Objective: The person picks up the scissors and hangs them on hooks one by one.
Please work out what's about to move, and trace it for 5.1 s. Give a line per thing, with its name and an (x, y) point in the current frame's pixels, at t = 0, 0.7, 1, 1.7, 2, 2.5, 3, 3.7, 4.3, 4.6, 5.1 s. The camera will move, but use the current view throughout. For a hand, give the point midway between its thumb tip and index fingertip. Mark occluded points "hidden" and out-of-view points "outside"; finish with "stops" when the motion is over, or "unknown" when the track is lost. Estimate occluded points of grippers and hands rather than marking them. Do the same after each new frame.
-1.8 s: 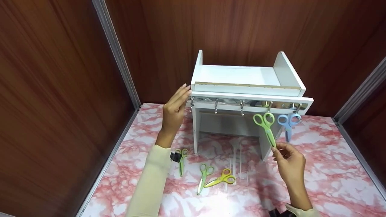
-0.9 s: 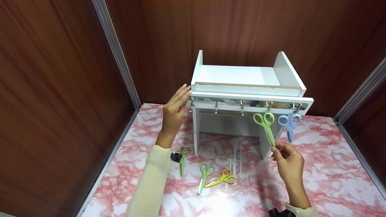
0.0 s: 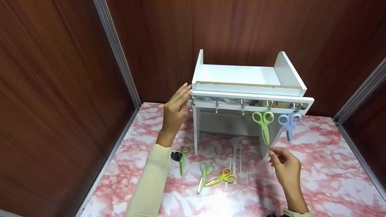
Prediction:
right hand: (272, 148) (267, 155) (262, 159) (254, 165) (251, 167) (246, 171) (242, 174) (238, 175) (231, 177) (229, 178) (223, 180)

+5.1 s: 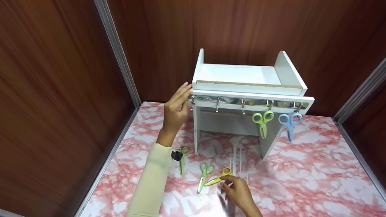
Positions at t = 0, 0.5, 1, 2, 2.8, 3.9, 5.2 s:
right hand: (222, 179) (220, 182) (218, 183) (217, 179) (217, 179) (221, 180) (226, 187)

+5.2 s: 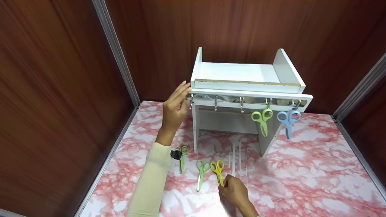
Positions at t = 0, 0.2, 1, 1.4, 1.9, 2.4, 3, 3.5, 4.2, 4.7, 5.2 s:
yellow scissors: (218, 172) (218, 172) (218, 171) (219, 169) (225, 164) (229, 160) (231, 155) (232, 152) (234, 148) (235, 144) (235, 139)
right hand: (226, 185) (226, 185) (229, 183) (231, 181) (235, 176) (239, 172) (241, 169) (242, 166) (244, 163) (245, 159) (246, 155)

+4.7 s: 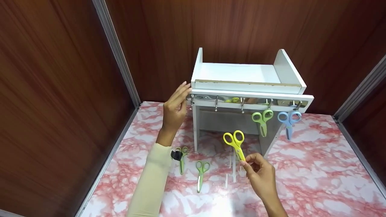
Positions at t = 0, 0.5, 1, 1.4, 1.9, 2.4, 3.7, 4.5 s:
yellow scissors: (236, 145) (236, 140) (237, 136) (237, 133) (238, 131) (239, 128) (239, 123) (240, 123)
right hand: (246, 160) (246, 156) (247, 151) (246, 149) (247, 146) (249, 144) (248, 139) (247, 138)

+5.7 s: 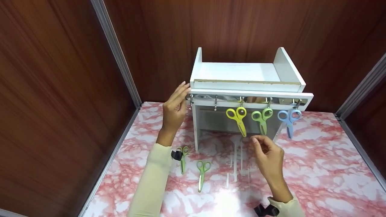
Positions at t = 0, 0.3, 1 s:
right hand: (256, 137) (263, 134) (299, 112)

